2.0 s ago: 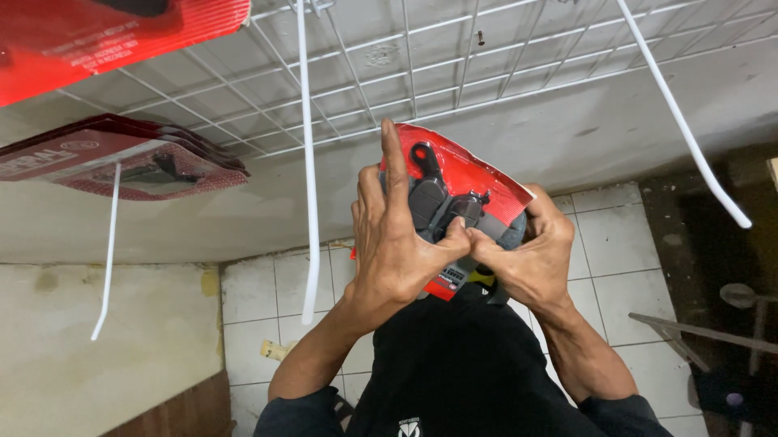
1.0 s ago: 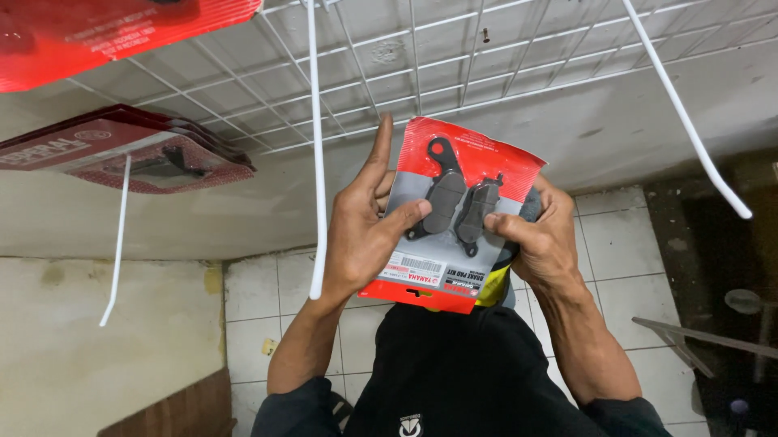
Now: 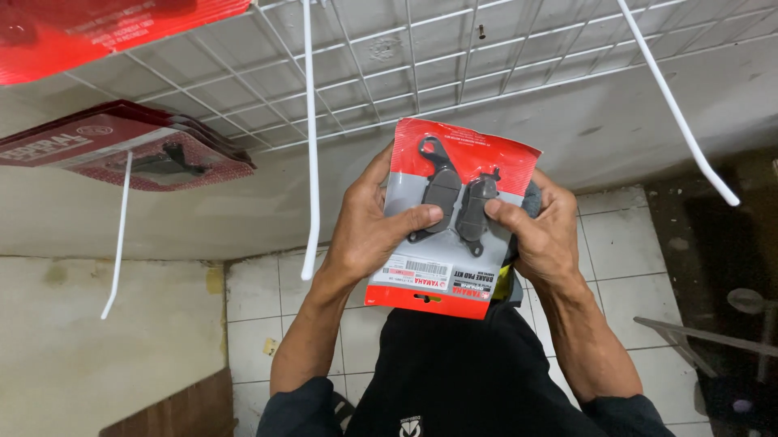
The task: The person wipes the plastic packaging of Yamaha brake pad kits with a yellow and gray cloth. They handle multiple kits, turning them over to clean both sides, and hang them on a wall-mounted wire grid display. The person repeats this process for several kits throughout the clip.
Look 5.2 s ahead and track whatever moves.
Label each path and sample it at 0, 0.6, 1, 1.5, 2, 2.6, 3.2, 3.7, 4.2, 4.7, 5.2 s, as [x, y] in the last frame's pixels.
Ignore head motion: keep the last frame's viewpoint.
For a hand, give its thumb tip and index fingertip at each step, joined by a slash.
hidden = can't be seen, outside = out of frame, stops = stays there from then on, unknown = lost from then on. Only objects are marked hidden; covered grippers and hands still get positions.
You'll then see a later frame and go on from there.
red and gray Yamaha brake pad kit: [452, 217] [449, 216] [453, 213] [458, 215] [454, 212] [449, 208] [437, 203] [443, 209] [453, 215] [469, 231] [477, 219]
yellow and gray cloth: [513, 257] [513, 261] [508, 262] [512, 260] [511, 256] [512, 249] [523, 230] [609, 249] [544, 244] [543, 240] [543, 251]
left hand: [442, 218]/[411, 133] [440, 209]/[414, 132] [443, 216]/[414, 129] [446, 221]/[418, 135] [445, 213]/[417, 129] [438, 202]/[421, 146] [395, 174]/[408, 167] [399, 183]/[418, 178] [413, 191]/[427, 184] [460, 238]/[450, 203] [482, 232]/[413, 148]
right hand: [486, 207]/[496, 192] [473, 222]/[486, 187] [480, 225]/[493, 195] [486, 223]/[500, 201] [485, 218]/[497, 197] [479, 207]/[489, 192] [556, 183]/[550, 177] [733, 226]/[699, 215] [547, 210]/[541, 181] [499, 233]/[509, 231] [498, 247]/[505, 227]

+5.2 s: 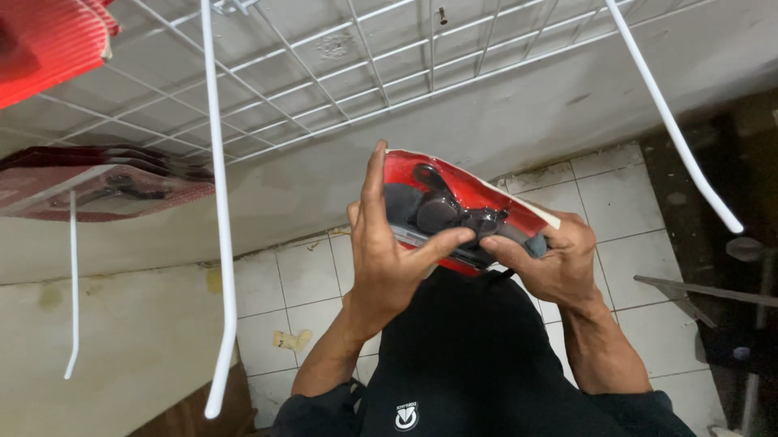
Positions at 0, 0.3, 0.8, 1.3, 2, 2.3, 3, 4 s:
red and gray Yamaha brake pad kit: [459, 218] [452, 220] [452, 234] [438, 245] [452, 230] [457, 213] [463, 219] [454, 222]
yellow and gray cloth: [532, 246] [476, 199] [468, 204] [511, 271] [500, 279] [498, 274] [499, 285] [518, 280]
left hand: [465, 234]/[382, 150] [477, 240]/[371, 167] [462, 246]/[369, 188] [456, 213]/[397, 160] [467, 211]/[451, 178] [470, 228]/[442, 136] [466, 239]/[454, 149] [472, 249]/[460, 163]
right hand: [485, 245]/[491, 223] [467, 254]/[474, 229] [474, 262]/[475, 240] [505, 209]/[498, 225] [507, 208]/[504, 218] [503, 220]/[507, 230] [495, 233]/[509, 257] [486, 263]/[502, 283]

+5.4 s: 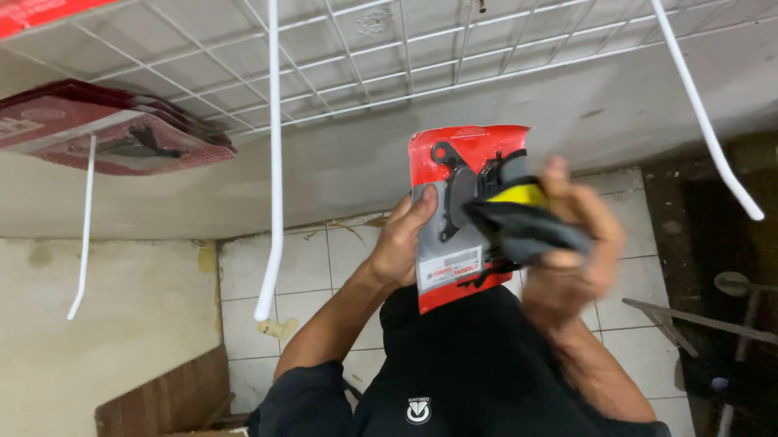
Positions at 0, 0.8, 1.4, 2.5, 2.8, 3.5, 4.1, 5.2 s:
red and gray Yamaha brake pad kit: [468, 212] [463, 220] [456, 231] [474, 211] [476, 205] [452, 195] [448, 174] [426, 168]
yellow and gray cloth: [520, 223] [489, 179] [492, 168] [495, 213] [502, 197] [500, 165] [499, 172] [483, 230]
left hand: [427, 191]/[446, 197] [423, 192]/[465, 193] [422, 188]/[466, 194] [425, 192]/[463, 209] [429, 190]/[469, 204] [401, 175]/[454, 174] [407, 174]/[449, 164] [380, 191]/[399, 177]
right hand: [571, 269]/[574, 198] [496, 182]/[507, 118] [458, 233]/[447, 180] [454, 247]/[452, 198] [461, 224]/[455, 179] [458, 207]/[471, 140] [461, 199]/[457, 153] [493, 193]/[503, 173]

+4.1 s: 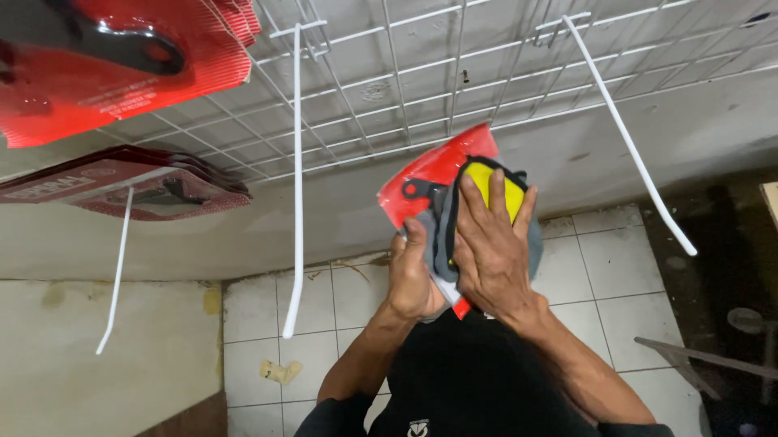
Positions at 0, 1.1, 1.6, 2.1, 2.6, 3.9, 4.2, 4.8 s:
red and gray Yamaha brake pad kit: [440, 212] [421, 207] [435, 200] [429, 239] [407, 236] [430, 255] [416, 239] [442, 238]
yellow and gray cloth: [486, 209] [477, 261] [483, 262] [515, 263] [491, 298] [460, 201] [440, 271] [485, 280]
left hand: [403, 215]/[441, 203] [379, 230]/[396, 216] [382, 221]/[405, 198] [380, 212]/[406, 180] [360, 220]/[397, 184] [352, 216]/[381, 203] [375, 198]/[406, 189] [381, 201]/[414, 199]
right hand: [454, 235]/[447, 194] [484, 227]/[492, 208] [483, 240]/[481, 237] [466, 290]/[464, 274] [499, 295]/[486, 259] [441, 201]/[426, 179] [453, 270]/[433, 258] [483, 254]/[481, 244]

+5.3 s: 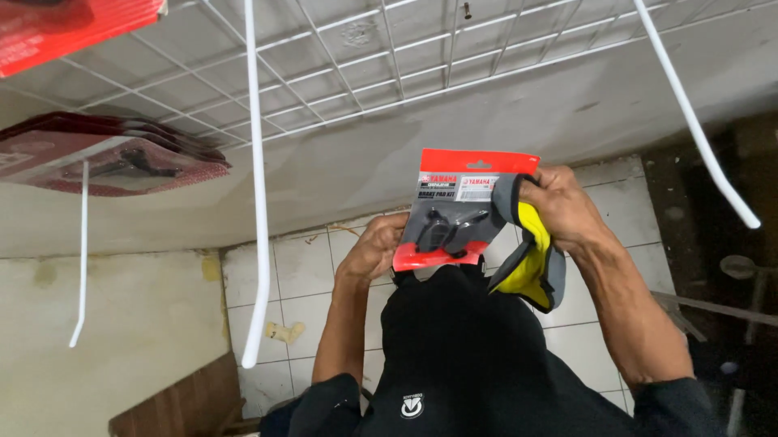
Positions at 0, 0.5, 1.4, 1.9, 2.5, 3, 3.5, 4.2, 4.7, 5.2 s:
red and gray Yamaha brake pad kit: [459, 209] [443, 202] [427, 193] [410, 196] [440, 210] [372, 218] [403, 215] [368, 249] [269, 316] [144, 383]
yellow and gray cloth: [528, 245] [560, 228] [425, 238] [457, 209] [411, 234] [463, 219] [469, 278] [458, 306] [383, 334] [301, 369]
left hand: [394, 233]/[419, 221] [403, 210]/[445, 199] [379, 201]/[432, 208] [364, 202]/[423, 199] [395, 215]/[435, 226] [322, 222]/[372, 211] [358, 217]/[384, 208] [319, 277]/[330, 287] [223, 373]/[243, 391] outside
right hand: [506, 184]/[507, 193] [584, 159]/[585, 155] [416, 255]/[414, 226] [458, 208]/[460, 186] [404, 229]/[405, 204] [474, 203]/[468, 182] [449, 243]/[455, 249] [430, 256]/[435, 268] [342, 296]/[355, 305] [238, 330]/[255, 333]

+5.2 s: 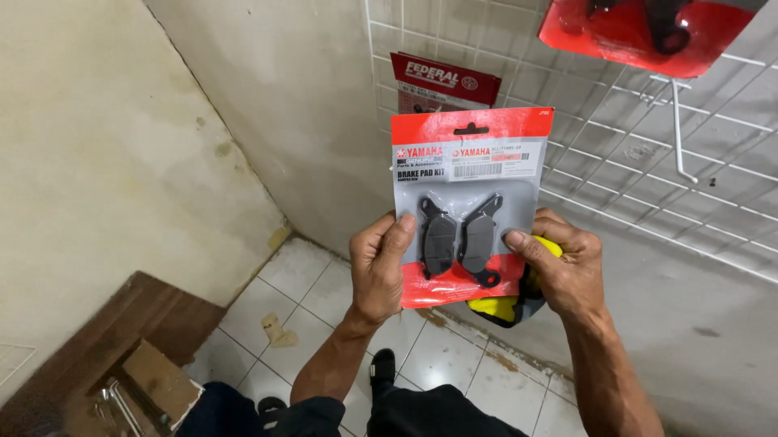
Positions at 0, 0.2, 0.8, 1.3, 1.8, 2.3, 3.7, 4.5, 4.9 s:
red and gray Yamaha brake pad kit: [466, 210] [456, 194] [426, 96] outside outside hidden hidden hidden hidden
yellow and gray cloth: [515, 291] [508, 279] [486, 207] [452, 48] outside outside outside outside outside
left hand: [414, 217]/[406, 256] [400, 201]/[390, 244] [355, 99]/[350, 153] outside outside unknown
right hand: [510, 235]/[509, 247] [502, 221]/[499, 231] [487, 136]/[485, 146] outside outside unknown

